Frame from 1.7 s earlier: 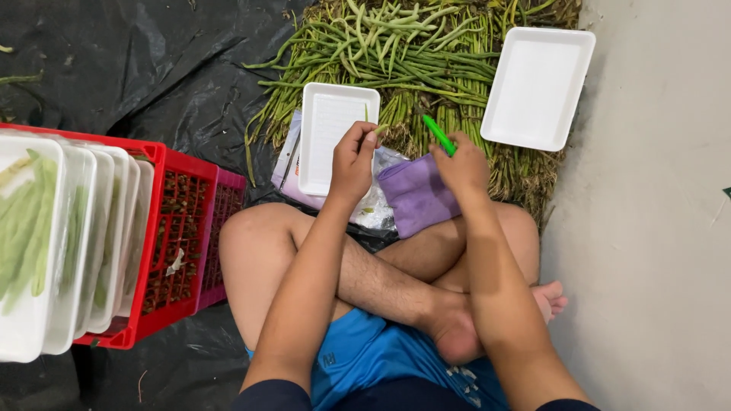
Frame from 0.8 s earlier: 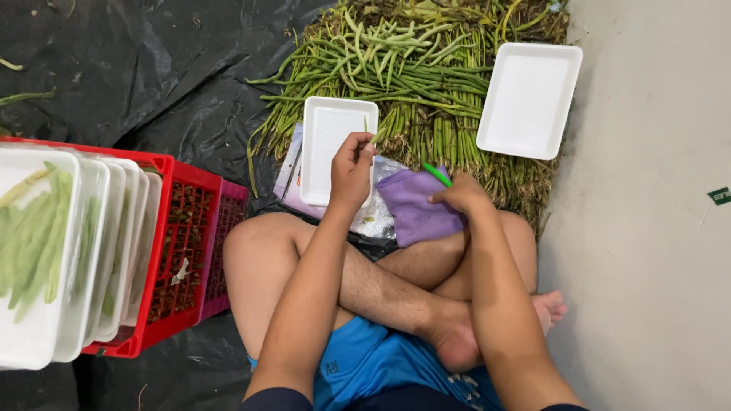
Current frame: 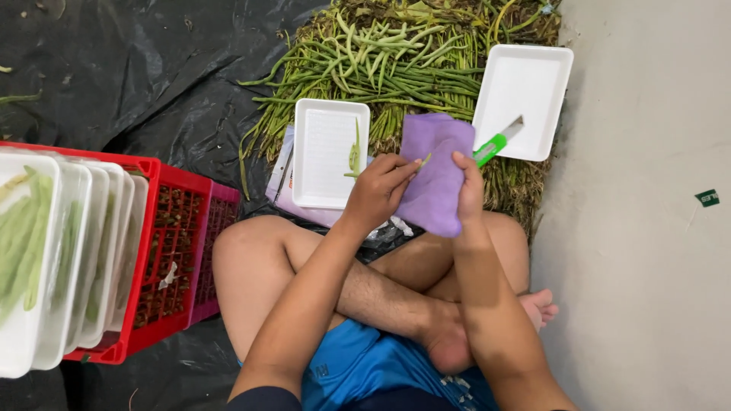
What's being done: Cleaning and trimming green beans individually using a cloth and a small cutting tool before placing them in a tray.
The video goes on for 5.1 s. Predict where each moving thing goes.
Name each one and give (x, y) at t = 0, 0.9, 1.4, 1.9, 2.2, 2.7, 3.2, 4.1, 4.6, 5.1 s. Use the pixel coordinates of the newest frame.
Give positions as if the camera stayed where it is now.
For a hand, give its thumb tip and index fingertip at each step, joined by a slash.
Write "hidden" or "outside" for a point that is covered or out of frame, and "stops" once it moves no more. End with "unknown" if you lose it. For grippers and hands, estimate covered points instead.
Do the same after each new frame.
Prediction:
purple cloth: (434, 174) (427, 173) (467, 149) (460, 147) (446, 163) (455, 153) stops
green utility knife: (493, 145) (480, 154) (535, 149) (524, 131) (498, 130) (385, 173) (400, 169) (388, 175) (393, 177) (430, 159)
single green bean: (419, 164) (414, 158) (400, 163) (377, 166) (369, 167) (342, 158) (355, 167) (370, 165) (377, 168) (368, 165)
left hand: (412, 173)/(422, 167) (402, 174)/(415, 161) (394, 176)/(404, 155) (376, 159)/(382, 141) (363, 151)/(366, 131) (328, 147)/(308, 123) (339, 153)/(356, 140) (364, 162)/(384, 167) (375, 165)/(393, 171) (362, 161)/(382, 168)
right hand: (456, 157)/(447, 147) (434, 167)/(437, 154) (500, 144)/(501, 133) (489, 140)/(493, 132) (472, 143)/(487, 138) (382, 197)/(382, 196) (393, 185)/(397, 183) (400, 190)/(410, 180) (405, 192)/(415, 178) (436, 170)/(441, 167)

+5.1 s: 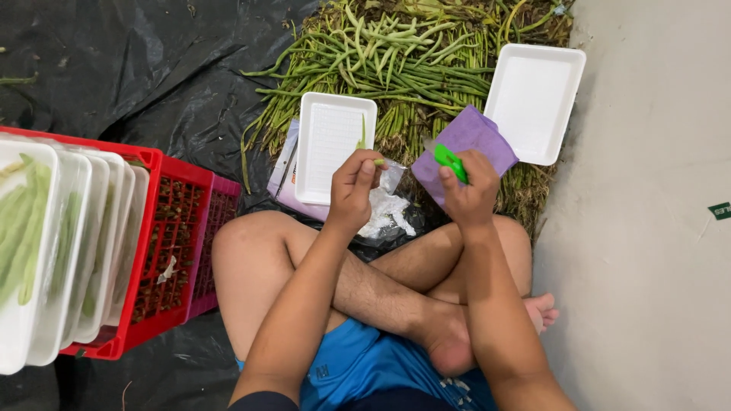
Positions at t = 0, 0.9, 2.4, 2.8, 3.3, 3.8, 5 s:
purple cloth: (468, 146) (468, 146) (381, 215) (403, 178) (414, 176) (445, 165) (461, 166)
green utility knife: (448, 161) (432, 141) (396, 148) stops
single green bean: (375, 163) (362, 165) (386, 152) (382, 172) (417, 156) (431, 164) (438, 172)
left hand: (368, 159)/(388, 167) (350, 144)/(359, 133) (390, 163)/(393, 135) (382, 158)/(381, 145) (404, 172)/(413, 162) (409, 182)/(412, 185) (419, 187)/(420, 190)
right hand: (442, 171)/(446, 167) (435, 150)/(438, 139) (378, 195)/(388, 166) (410, 176)/(425, 152) (429, 168)/(435, 153) (455, 152)/(472, 147) (479, 144)/(492, 140)

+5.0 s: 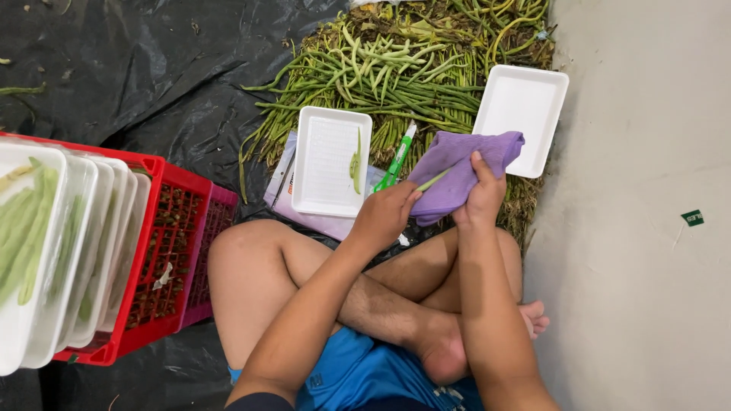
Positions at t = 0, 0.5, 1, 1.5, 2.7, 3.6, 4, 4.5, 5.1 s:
purple cloth: (457, 171) (484, 158) (419, 181) (452, 175) (418, 184) (458, 169) (489, 158) (416, 182) (443, 176)
single green bean: (435, 179) (418, 142) (425, 164) (432, 185) (428, 168) (442, 182) (436, 162) (434, 153) (433, 179)
left hand: (417, 193)/(417, 196) (385, 178)/(398, 184) (404, 188)/(415, 197) (415, 196)/(423, 203) (407, 188)/(414, 200) (418, 200)/(424, 211) (401, 193)/(406, 193) (408, 192)/(407, 195) (418, 198)/(411, 204)
right hand: (473, 153)/(486, 149) (517, 145)/(514, 142) (419, 173)/(437, 154) (460, 158)/(478, 148) (421, 173)/(438, 158) (476, 154)/(492, 148) (518, 145)/(523, 140) (417, 175)/(433, 159) (462, 160)/(473, 151)

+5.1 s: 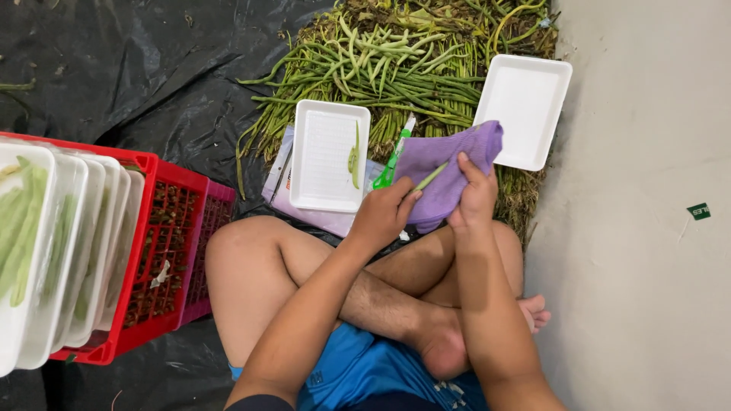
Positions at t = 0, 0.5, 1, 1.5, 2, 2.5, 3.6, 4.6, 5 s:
purple cloth: (443, 171) (497, 157) (406, 179) (426, 182) (445, 172) (475, 157) (438, 172) (413, 167) (401, 185)
single green bean: (433, 175) (441, 174) (421, 139) (426, 174) (437, 174) (451, 171) (434, 172) (390, 179) (393, 162)
left hand: (418, 194)/(411, 201) (413, 196)/(408, 200) (397, 181)/(402, 187) (415, 187)/(419, 194) (420, 193)/(423, 202) (416, 199)/(417, 207) (419, 192)/(409, 201) (396, 177)/(389, 182) (394, 169)/(389, 169)
right hand: (462, 155)/(474, 145) (526, 142)/(531, 136) (398, 181)/(412, 161) (431, 166)/(448, 151) (463, 153)/(481, 140) (504, 140)/(521, 132) (452, 156)/(468, 141) (413, 181)/(431, 184) (395, 178)/(412, 148)

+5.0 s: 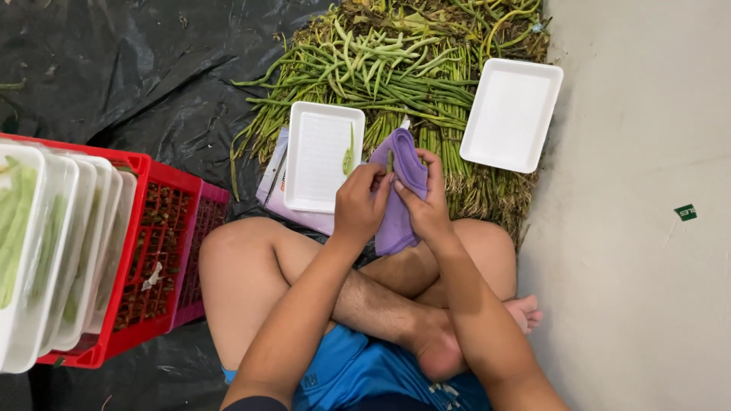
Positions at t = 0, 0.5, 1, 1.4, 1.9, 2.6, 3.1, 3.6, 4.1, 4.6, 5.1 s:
purple cloth: (397, 190) (422, 170) (400, 176) (417, 182) (432, 182) (461, 166) (444, 184) (413, 181) (436, 190) (492, 169) (418, 186)
single green bean: (389, 167) (420, 171) (407, 144) (427, 170) (433, 184) (424, 160) (446, 189) (421, 164) (433, 194) (436, 182) (430, 168)
left hand: (391, 174)/(386, 173) (403, 191)/(401, 176) (392, 180)/(389, 190) (412, 193)/(402, 200) (419, 202)/(407, 210) (401, 195)/(398, 206) (412, 209)/(406, 221) (403, 197)/(401, 206) (417, 210)/(412, 219) (409, 208)/(405, 219) (405, 198)/(399, 201)
right hand: (391, 183)/(409, 153) (429, 159)/(452, 142) (402, 175)/(417, 154) (430, 163)/(444, 149) (460, 156)/(461, 150) (506, 149)/(494, 144) (482, 159)/(478, 150) (429, 169)/(434, 155) (472, 158)/(462, 154) (537, 148)/(527, 136) (432, 171)/(440, 152)

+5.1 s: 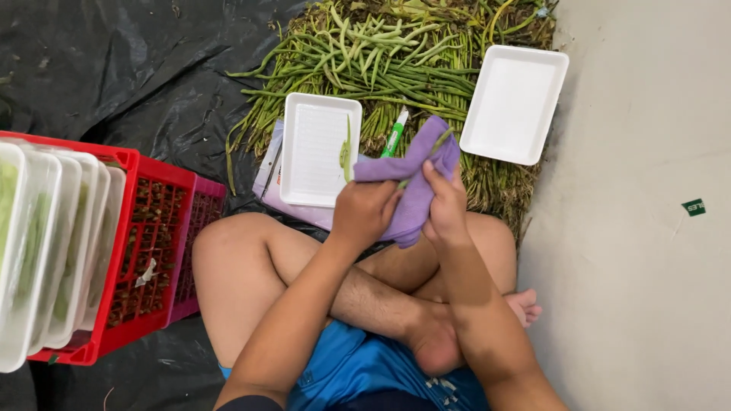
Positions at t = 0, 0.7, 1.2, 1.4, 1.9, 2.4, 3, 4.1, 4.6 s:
purple cloth: (413, 178) (435, 182) (465, 164) (478, 158) (388, 186) (409, 172) (382, 186) (420, 248) (450, 273)
single green bean: (425, 160) (427, 189) (438, 181) (401, 146) (396, 135) (404, 154) (383, 135) (425, 211) (455, 244)
left hand: (400, 190)/(393, 194) (419, 199)/(406, 207) (409, 202)/(399, 209) (383, 183)/(383, 190) (380, 174)/(381, 180) (392, 181)/(388, 187) (373, 173)/(380, 183) (414, 269)/(428, 286) (454, 317)/(468, 319)
right hand: (427, 162)/(435, 143) (470, 149)/(461, 153) (509, 138)/(505, 136) (519, 131)/(519, 129) (405, 173)/(407, 155) (432, 158)/(431, 143) (416, 173)/(390, 198) (395, 313)/(412, 244) (452, 320)/(448, 277)

